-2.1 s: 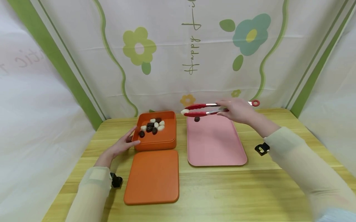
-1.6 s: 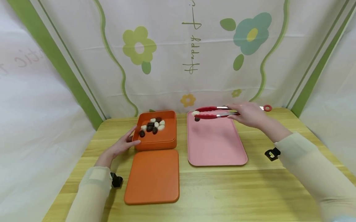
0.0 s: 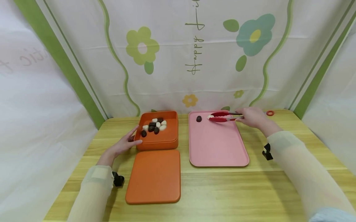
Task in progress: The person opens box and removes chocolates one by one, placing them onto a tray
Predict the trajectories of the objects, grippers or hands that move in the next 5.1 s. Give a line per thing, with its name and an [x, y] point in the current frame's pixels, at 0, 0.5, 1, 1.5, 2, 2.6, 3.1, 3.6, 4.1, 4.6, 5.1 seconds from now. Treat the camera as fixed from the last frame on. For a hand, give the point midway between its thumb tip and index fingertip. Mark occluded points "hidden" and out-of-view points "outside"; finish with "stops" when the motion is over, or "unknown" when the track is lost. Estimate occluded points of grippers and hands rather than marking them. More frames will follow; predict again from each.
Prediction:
red-tipped metal tongs: [233, 117] [232, 117] [236, 118] [231, 118] [221, 119] [208, 118] [196, 117] [182, 120] [174, 124] stops
right hand: [237, 117] [236, 118] [240, 119] [235, 119] [225, 119] [212, 119] [200, 118] [184, 121] [177, 126] [175, 126] [175, 128]

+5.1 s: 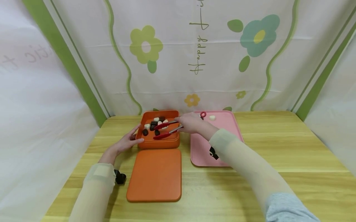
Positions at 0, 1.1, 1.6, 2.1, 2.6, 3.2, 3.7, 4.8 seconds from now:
red-tipped metal tongs: [175, 126] [175, 128] [176, 126] [185, 121] [197, 116] [219, 120] [233, 124] [247, 119]
dark oval chocolate: [157, 133] [156, 134] [156, 129] [161, 123] [173, 114] [194, 117] [209, 120] [226, 116]
right hand: [177, 128] [177, 131] [178, 128] [187, 123] [200, 118] [223, 122] [239, 127] [252, 121]

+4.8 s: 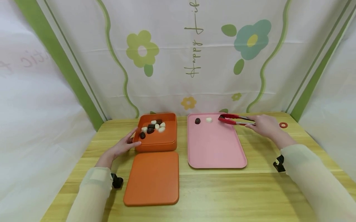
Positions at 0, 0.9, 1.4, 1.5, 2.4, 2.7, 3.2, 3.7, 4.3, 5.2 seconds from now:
red-tipped metal tongs: [243, 121] [241, 121] [243, 119] [241, 119] [218, 119] [208, 118] [191, 121] [182, 123] [172, 125] [160, 129]
right hand: [247, 122] [245, 122] [248, 121] [246, 121] [222, 121] [213, 120] [194, 122] [185, 124] [174, 126] [162, 131]

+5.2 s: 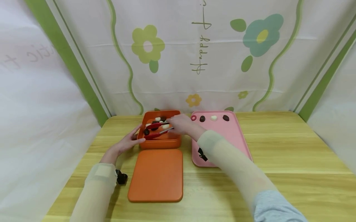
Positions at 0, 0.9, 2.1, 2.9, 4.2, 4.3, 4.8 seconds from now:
red-tipped metal tongs: [165, 127] [164, 128] [166, 127] [177, 123] [221, 119] [223, 120] [226, 127]
dark oval chocolate: [146, 132] [146, 132] [147, 131] [154, 126] [193, 117] [195, 118] [200, 125]
right hand: [167, 128] [167, 129] [168, 128] [180, 124] [223, 121] [225, 122] [231, 128]

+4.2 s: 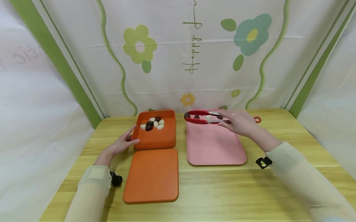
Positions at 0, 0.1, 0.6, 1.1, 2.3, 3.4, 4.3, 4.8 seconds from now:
red-tipped metal tongs: [214, 118] [216, 118] [219, 125] [221, 126] [220, 125] [199, 117] [182, 119] [172, 122]
dark oval chocolate: [187, 116] [189, 117] [194, 124] [198, 125] stops
right hand: [217, 119] [218, 120] [224, 126] [226, 128] [226, 126] [203, 119] [185, 120] [174, 123]

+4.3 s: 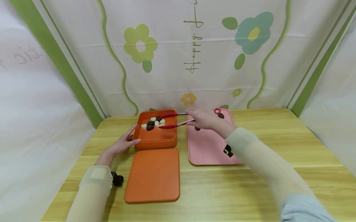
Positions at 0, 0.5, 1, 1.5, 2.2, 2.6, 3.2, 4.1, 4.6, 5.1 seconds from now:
red-tipped metal tongs: [182, 119] [173, 122] [170, 122] [168, 123] [167, 124] [167, 124] [174, 122] [202, 114] [218, 116] [228, 123]
dark round chocolate: [150, 128] [150, 128] [150, 128] [149, 129] [148, 130] [147, 130] [150, 125] [175, 113] [189, 115] [198, 118]
right hand: [186, 119] [175, 123] [171, 124] [169, 124] [167, 125] [168, 125] [176, 122] [208, 116] [222, 118] [234, 125]

